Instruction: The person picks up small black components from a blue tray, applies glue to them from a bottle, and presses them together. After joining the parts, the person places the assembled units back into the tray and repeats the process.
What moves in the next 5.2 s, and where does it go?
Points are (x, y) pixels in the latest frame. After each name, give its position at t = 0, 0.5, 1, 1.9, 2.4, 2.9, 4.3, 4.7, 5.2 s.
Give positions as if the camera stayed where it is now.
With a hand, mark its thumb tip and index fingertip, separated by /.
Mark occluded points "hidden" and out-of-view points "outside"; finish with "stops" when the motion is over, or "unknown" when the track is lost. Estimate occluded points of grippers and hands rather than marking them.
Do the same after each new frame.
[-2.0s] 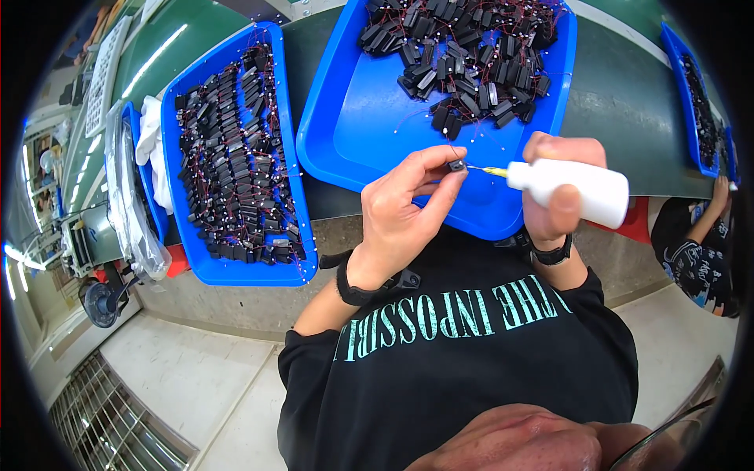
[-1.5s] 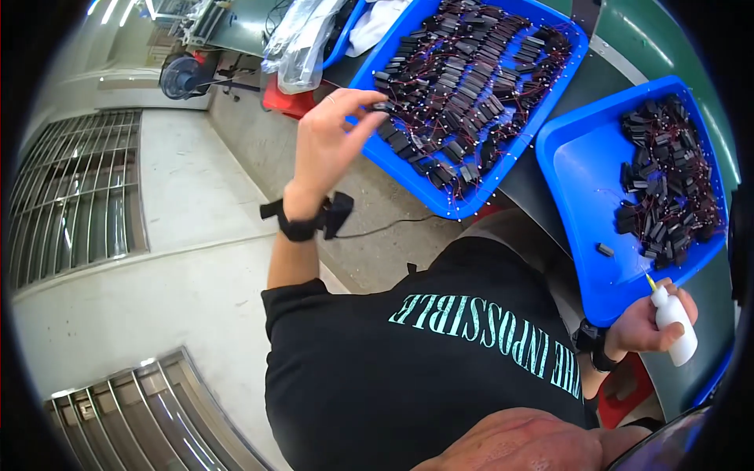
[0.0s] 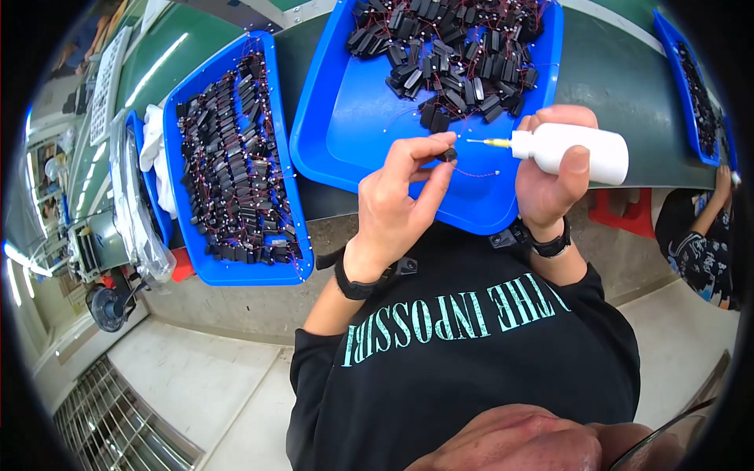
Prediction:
white glue bottle with yellow nozzle: (573, 152) (555, 136) (600, 148) (558, 183) (558, 180) (557, 180) (578, 151) (566, 171) (568, 174)
small black wired component: (448, 154) (445, 150) (459, 155) (455, 158) (456, 160) (455, 160) (197, 243) hidden hidden
left hand: (450, 165)/(444, 150) (451, 160)/(440, 144) (462, 169)/(455, 151) (460, 166)/(450, 148) (460, 167)/(451, 149) (459, 168)/(449, 149) (199, 248)/(191, 240) (197, 244)/(191, 231) (443, 138)/(423, 120)
right hand: (584, 151)/(546, 115) (598, 117)/(528, 97) (617, 142)/(571, 99) (538, 185)/(537, 137) (541, 182)/(538, 137) (542, 179)/(538, 135) (583, 150)/(556, 117) (564, 175)/(546, 133) (573, 177)/(543, 139)

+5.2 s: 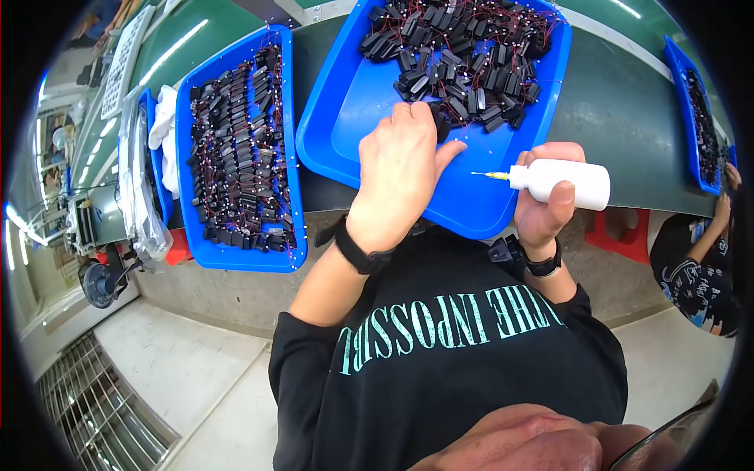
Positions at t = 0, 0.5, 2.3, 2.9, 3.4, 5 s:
white glue bottle with yellow nozzle: (562, 184) (564, 185) (548, 179) (546, 177) (543, 176) (540, 173)
small bunch of black wired components: (439, 120) (417, 140) hidden (439, 157) stops
left hand: (444, 143)/(426, 123) (429, 161)/(406, 131) unknown
right hand: (566, 186)/(541, 149) (569, 190)/(544, 153) (535, 175)/(527, 139) (536, 174)/(524, 138) (527, 177)/(522, 133) (530, 173)/(524, 135)

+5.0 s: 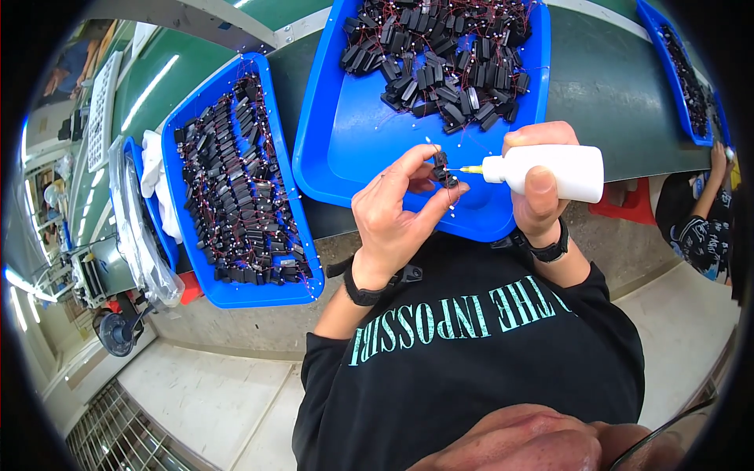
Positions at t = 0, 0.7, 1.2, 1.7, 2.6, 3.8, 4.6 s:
white glue bottle with yellow nozzle: (547, 172) (554, 168) (556, 168) (556, 170) (579, 122) (576, 129) (577, 132)
small bunch of black wired components: (443, 170) (450, 169) (451, 167) (452, 169) (274, 260) hidden hidden
left hand: (457, 187)/(430, 145) (459, 187)/(438, 147) (457, 185)/(438, 147) (459, 188)/(438, 148) (300, 277)/(260, 249) (353, 208)/(350, 182) (413, 132)/(411, 123)
right hand: (538, 175)/(525, 133) (547, 170)/(530, 129) (548, 169)/(530, 129) (549, 172)/(533, 130) (594, 114)/(548, 93) (604, 119)/(553, 102) (605, 120)/(554, 109)

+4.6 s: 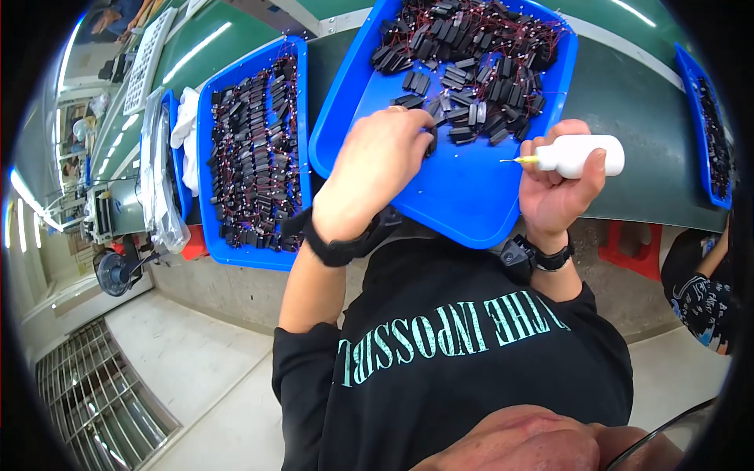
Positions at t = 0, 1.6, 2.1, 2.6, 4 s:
white glue bottle with yellow nozzle: (578, 155) (575, 155) (575, 154) (576, 154) (551, 148)
row of black wired components: (428, 137) (428, 169) (433, 173) (422, 158) (421, 150)
left hand: (423, 133)/(423, 125) (411, 172)/(414, 163) (420, 173)/(421, 172) (425, 160)/(410, 159) (435, 159)/(438, 144)
right hand: (607, 147)/(559, 131) (604, 147)/(553, 129) (602, 146)/(552, 128) (605, 147)/(554, 129) (581, 130)/(508, 118)

